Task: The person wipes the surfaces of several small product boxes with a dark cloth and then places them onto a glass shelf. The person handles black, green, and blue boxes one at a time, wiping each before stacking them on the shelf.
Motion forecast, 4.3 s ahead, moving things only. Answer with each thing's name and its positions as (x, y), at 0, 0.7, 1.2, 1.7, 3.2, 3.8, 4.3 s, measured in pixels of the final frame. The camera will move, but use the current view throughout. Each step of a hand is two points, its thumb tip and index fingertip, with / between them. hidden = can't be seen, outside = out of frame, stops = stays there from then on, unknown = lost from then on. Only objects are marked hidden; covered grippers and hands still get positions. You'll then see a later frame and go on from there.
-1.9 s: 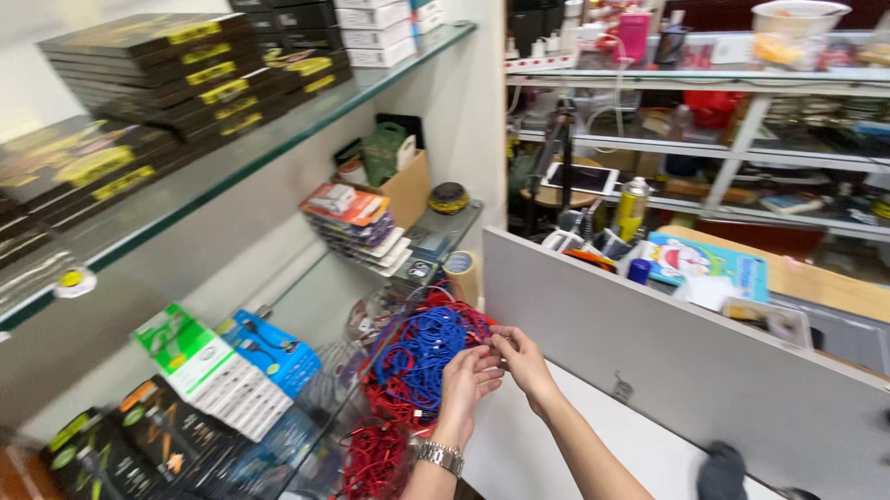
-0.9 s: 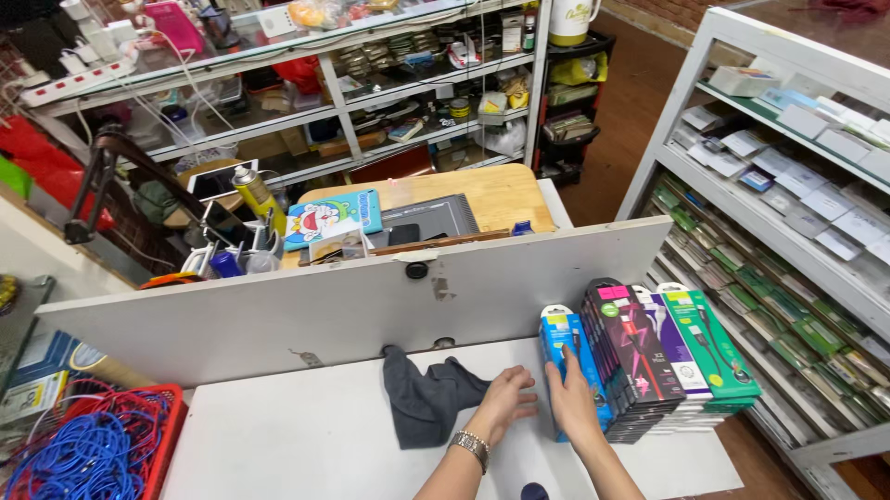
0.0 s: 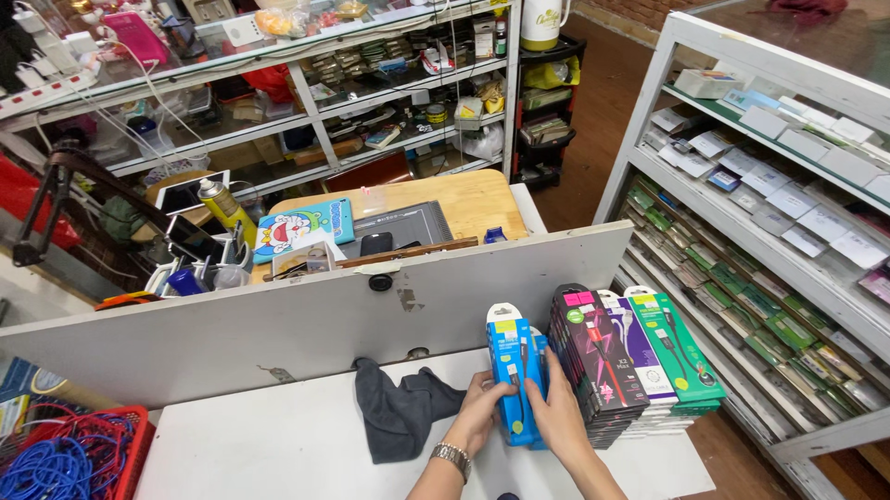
dark gray cloth: (400, 407) (422, 401) (353, 402) (329, 374) (409, 413) stops
bunch of blue cable boxes: (513, 375) (299, 443) (271, 440) (309, 463) (212, 479) outside outside
left hand: (514, 388)/(500, 372) (309, 435)/(301, 429) (323, 448)/(289, 428) (327, 422)/(325, 413) (226, 432)/(242, 415) outside outside
right hand: (528, 381)/(551, 348) (381, 442)/(382, 399) (352, 397)/(359, 377) (320, 398)/(324, 368) (280, 444)/(284, 401) outside outside

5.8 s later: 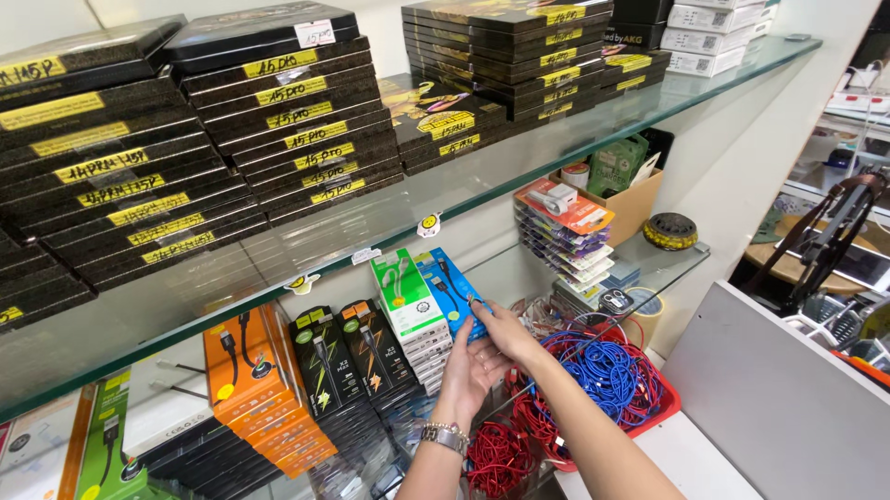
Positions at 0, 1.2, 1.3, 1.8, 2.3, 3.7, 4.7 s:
bunch of blue cable boxes: (452, 292) hidden hidden hidden hidden (519, 386) (519, 386)
left hand: (468, 321)/(502, 335) outside outside outside outside outside outside
right hand: (478, 305)/(473, 308) outside outside outside outside outside outside

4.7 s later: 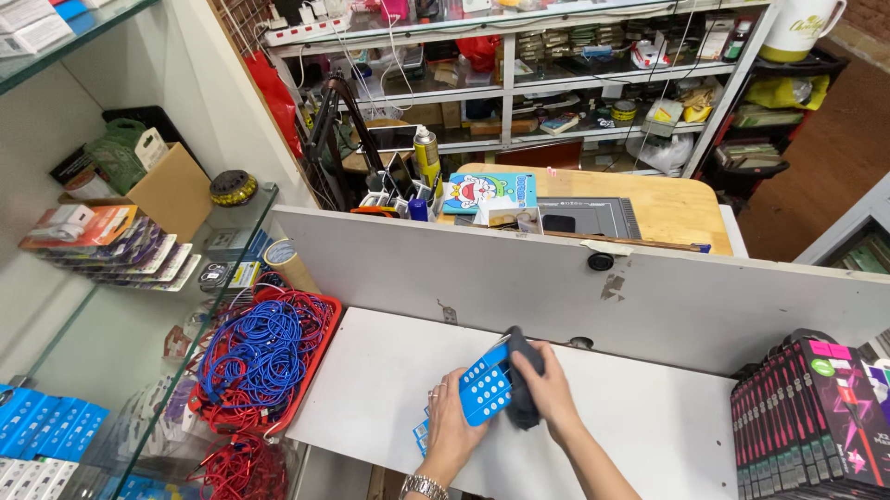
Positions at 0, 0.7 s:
left hand: (490, 411)/(465, 365) (474, 407)/(446, 355)
right hand: (515, 352)/(521, 348) (476, 424)/(485, 362)

